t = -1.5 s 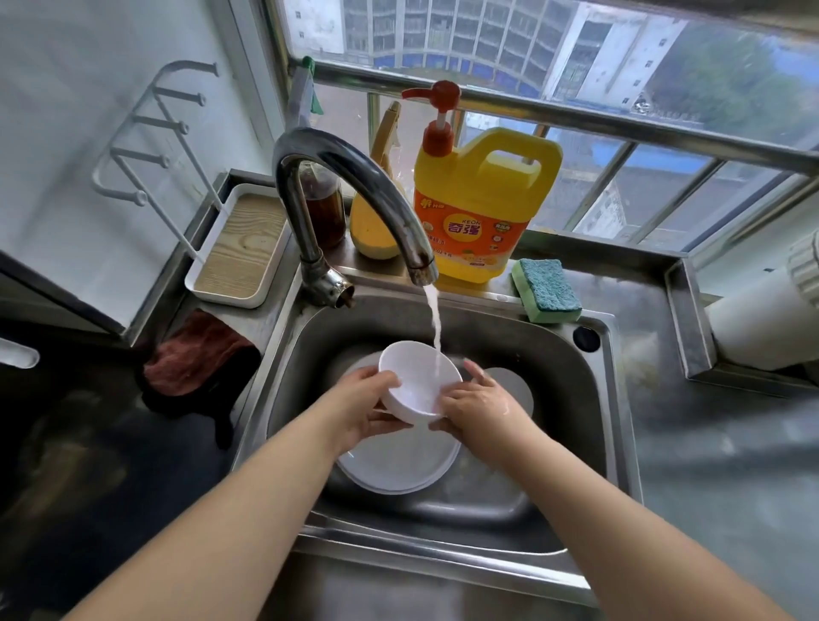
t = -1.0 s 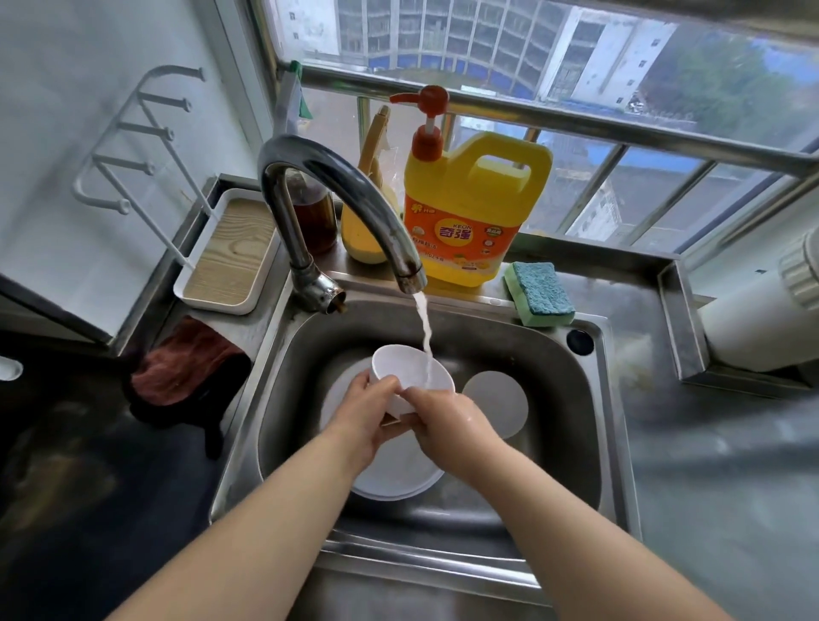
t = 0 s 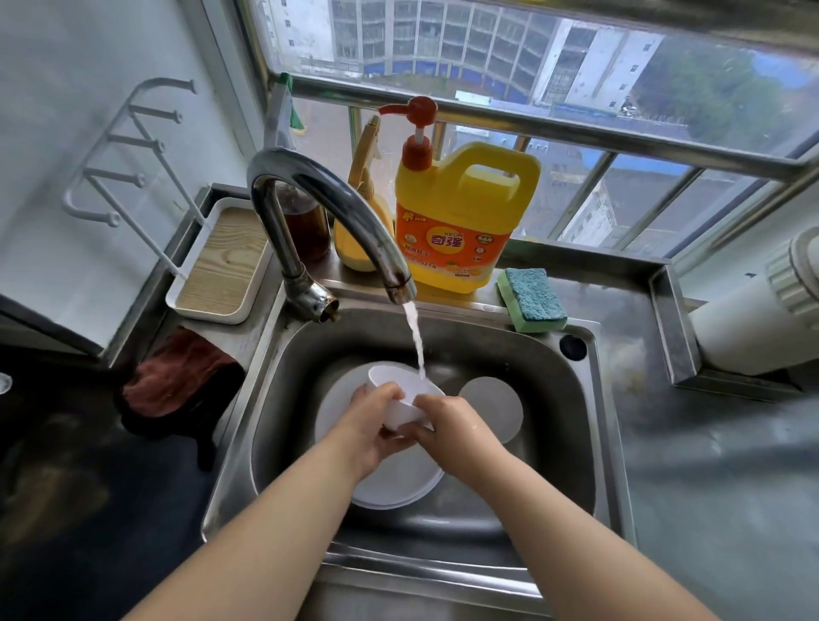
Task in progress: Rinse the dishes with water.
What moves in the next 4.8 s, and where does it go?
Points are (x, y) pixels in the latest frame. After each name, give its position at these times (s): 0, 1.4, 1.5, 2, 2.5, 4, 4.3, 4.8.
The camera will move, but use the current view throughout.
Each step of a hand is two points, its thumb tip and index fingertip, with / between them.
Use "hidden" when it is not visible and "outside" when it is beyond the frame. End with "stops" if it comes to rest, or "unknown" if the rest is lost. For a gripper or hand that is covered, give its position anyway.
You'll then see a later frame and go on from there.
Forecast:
small white bowl: (403, 394) (487, 463) (501, 470) (679, 406) (691, 429) stops
small white bowl: (491, 408) (491, 408) (491, 408) (491, 408) (491, 408) (406, 408) (408, 381) (399, 392)
left hand: (399, 397)/(402, 396) (411, 444)/(418, 448) (412, 446)/(419, 450) (465, 427)/(474, 432) (454, 428)/(463, 431) (375, 413)/(387, 393) (385, 400)/(391, 373) (375, 397)/(391, 383)
right hand: (403, 421)/(411, 414) (525, 443)/(505, 446) (535, 438)/(510, 447) (647, 429)/(649, 440) (617, 428)/(623, 408) (416, 452)/(421, 452) (397, 427)/(396, 432) (391, 438)/(406, 439)

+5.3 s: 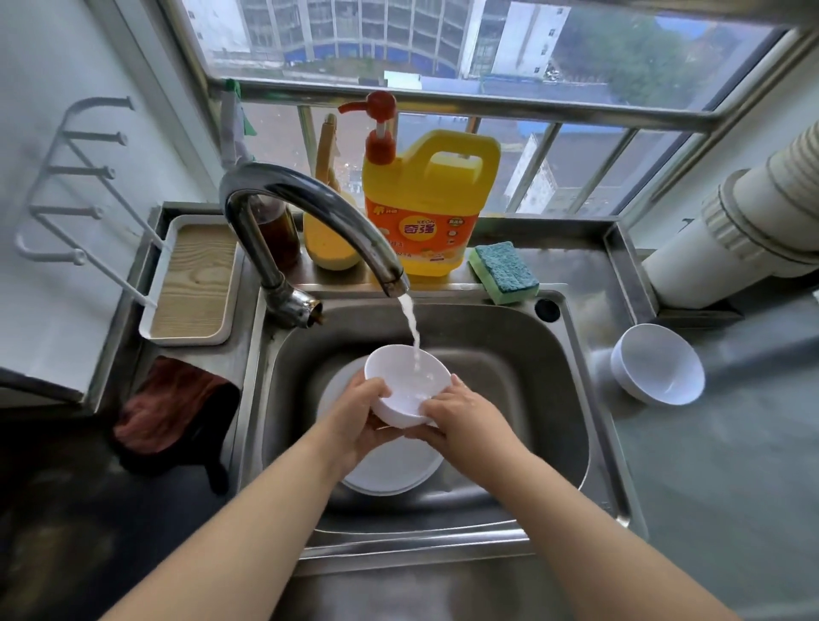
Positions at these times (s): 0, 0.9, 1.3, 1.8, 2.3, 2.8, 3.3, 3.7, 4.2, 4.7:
small white bowl: (407, 384) (409, 385) (416, 386) (425, 362) (385, 362) (431, 368) (398, 343) (414, 364) (408, 385) (418, 375)
left hand: (390, 393)/(398, 371) (398, 401)/(397, 382) (394, 359)/(403, 367) (400, 362)/(391, 347) (353, 347)/(352, 336) (397, 360)/(403, 348) (356, 345)/(364, 335) (390, 363)/(401, 373) (383, 398)/(394, 375) (383, 383)/(397, 367)
right hand: (411, 420)/(426, 417) (416, 422)/(423, 415) (420, 400)/(429, 398) (464, 353)/(433, 356) (418, 335)/(396, 350) (454, 355)/(433, 364) (436, 327)/(411, 338) (403, 402)/(384, 379) (442, 367)/(442, 346) (450, 358)/(443, 369)

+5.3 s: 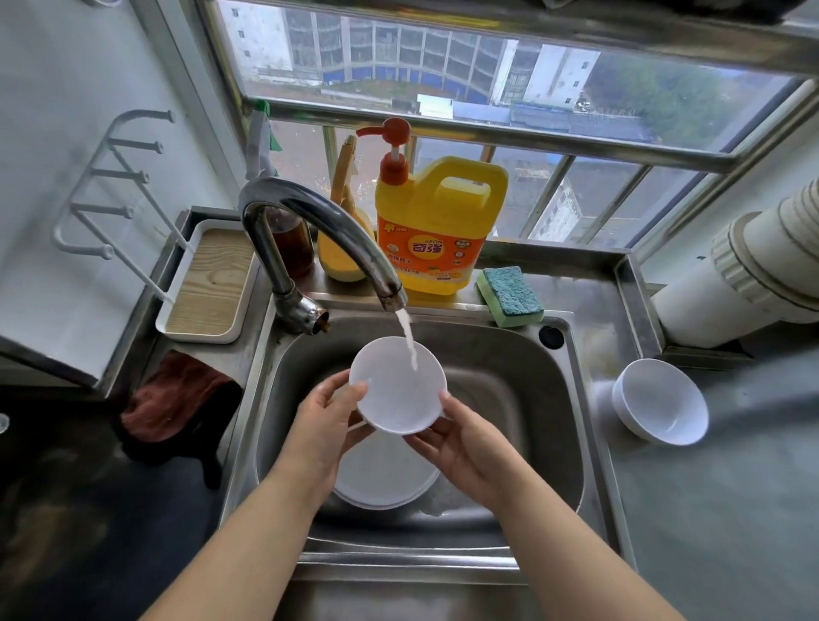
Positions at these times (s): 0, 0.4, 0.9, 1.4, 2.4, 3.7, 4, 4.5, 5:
small white bowl: (397, 384) (414, 388) (416, 399) (398, 388) (454, 451) (645, 395) (662, 403) stops
left hand: (365, 380)/(365, 370) (355, 403)/(362, 406) (355, 405)/(367, 409) (362, 369)/(383, 365) (400, 418)/(398, 417) (433, 429)/(443, 432) (383, 427)/(391, 432) (326, 437)/(335, 434) (318, 442)/(328, 438)
right hand: (431, 393)/(412, 394) (426, 395)/(422, 400) (400, 435)/(427, 380) (444, 393)/(458, 366) (488, 417)/(465, 432) (645, 422)/(643, 411) (515, 422)/(516, 410) (428, 433)/(449, 429) (442, 440)/(449, 440)

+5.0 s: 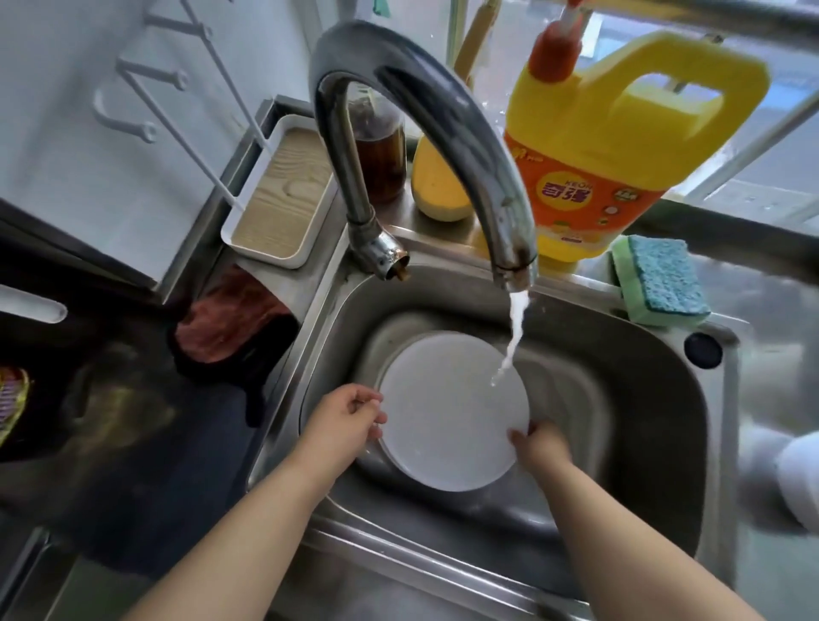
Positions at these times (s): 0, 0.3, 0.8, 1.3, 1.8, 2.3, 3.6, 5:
white plate: (454, 411) (469, 424) (496, 426) (588, 425) (482, 384) (493, 459) (472, 417) (504, 414)
left hand: (370, 403)/(382, 402) (364, 403)/(376, 402) (382, 416)/(381, 410) (464, 421)/(473, 404) (405, 381)/(416, 372) (392, 423)/(400, 427) (396, 366)/(418, 365) (437, 431)/(445, 408)
right hand: (509, 429)/(517, 429) (526, 442)/(532, 437) (558, 467)/(557, 459) (620, 509)/(644, 490) (518, 440)/(512, 425) (575, 489)/(567, 486) (555, 455)/(543, 456) (486, 473)/(507, 449)

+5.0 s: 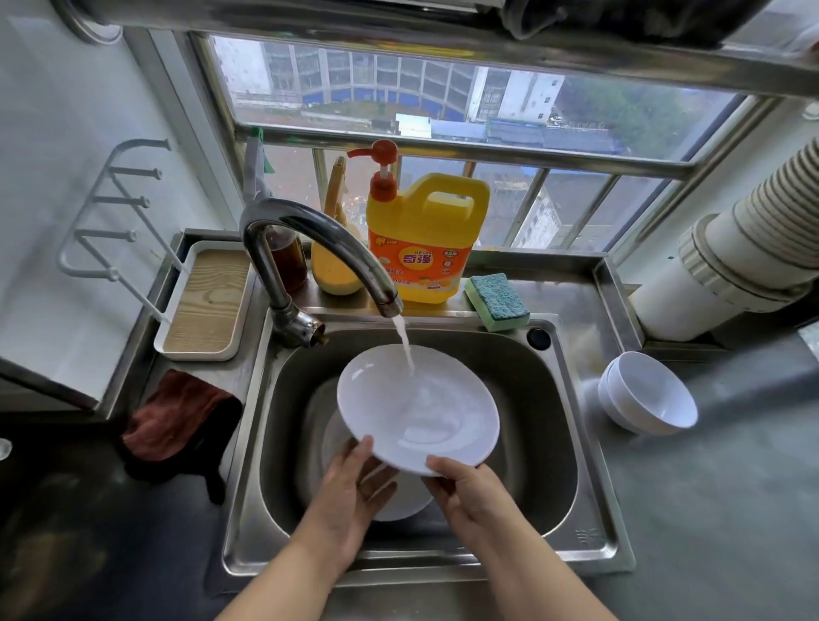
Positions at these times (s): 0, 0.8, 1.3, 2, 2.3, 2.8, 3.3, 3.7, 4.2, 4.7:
white plate: (417, 408) (422, 413) (426, 426) (434, 410) (406, 423) (435, 416) (433, 420) (399, 404) (369, 395) (393, 419)
left hand: (376, 439)/(379, 428) (364, 445)/(362, 432) (360, 453)/(366, 433) (365, 432)/(369, 430) (371, 411)/(388, 418) (391, 412)/(400, 408) (395, 424)/(402, 409) (361, 425)/(367, 408) (353, 445)/(347, 410) (292, 392)/(326, 389)
right hand: (421, 464)/(432, 443) (437, 481)/(448, 449) (466, 458)/(463, 454) (477, 419)/(463, 406) (464, 482)/(439, 420) (488, 435)/(502, 413) (494, 465)/(478, 466) (470, 453)/(454, 451) (422, 442)/(405, 442) (467, 395)/(444, 384)

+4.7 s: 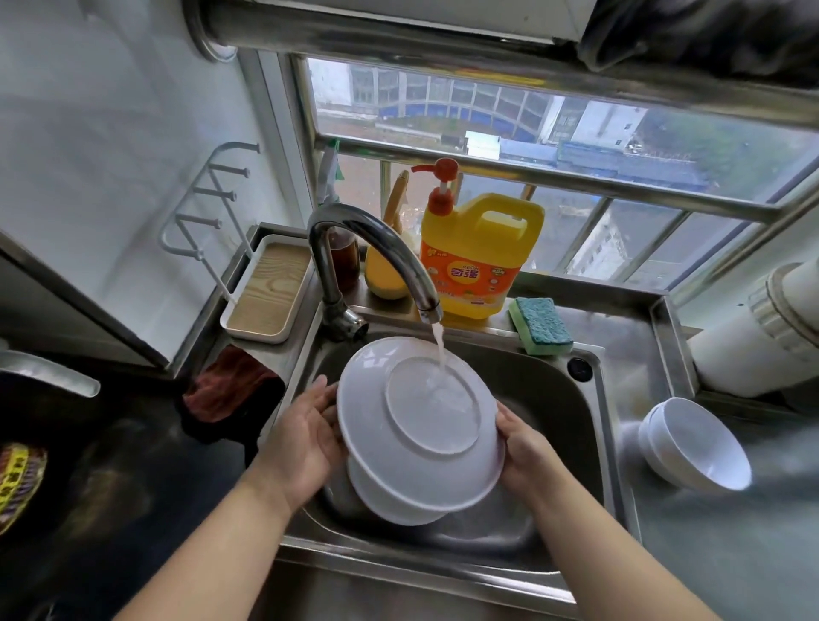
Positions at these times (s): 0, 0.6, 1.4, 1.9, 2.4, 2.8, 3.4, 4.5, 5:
white plate: (420, 424) (430, 396) (504, 431) (468, 442) (417, 425) (458, 426) (522, 462) (734, 451) (720, 450)
left hand: (331, 381)/(361, 383) (363, 411)/(372, 403) (426, 457)/(436, 444) (390, 440)/(406, 429) (349, 427)/(357, 402) (381, 447)/(389, 432) (441, 430)/(442, 458) (543, 451)/(554, 451) (507, 459)/(516, 462)
right hand: (497, 414)/(475, 399) (509, 418)/(481, 418) (585, 449)/(560, 449) (542, 478)/(531, 465) (479, 471)/(460, 467) (533, 445)/(518, 437) (519, 524)/(503, 505) (797, 523)/(787, 531) (791, 512)/(758, 521)

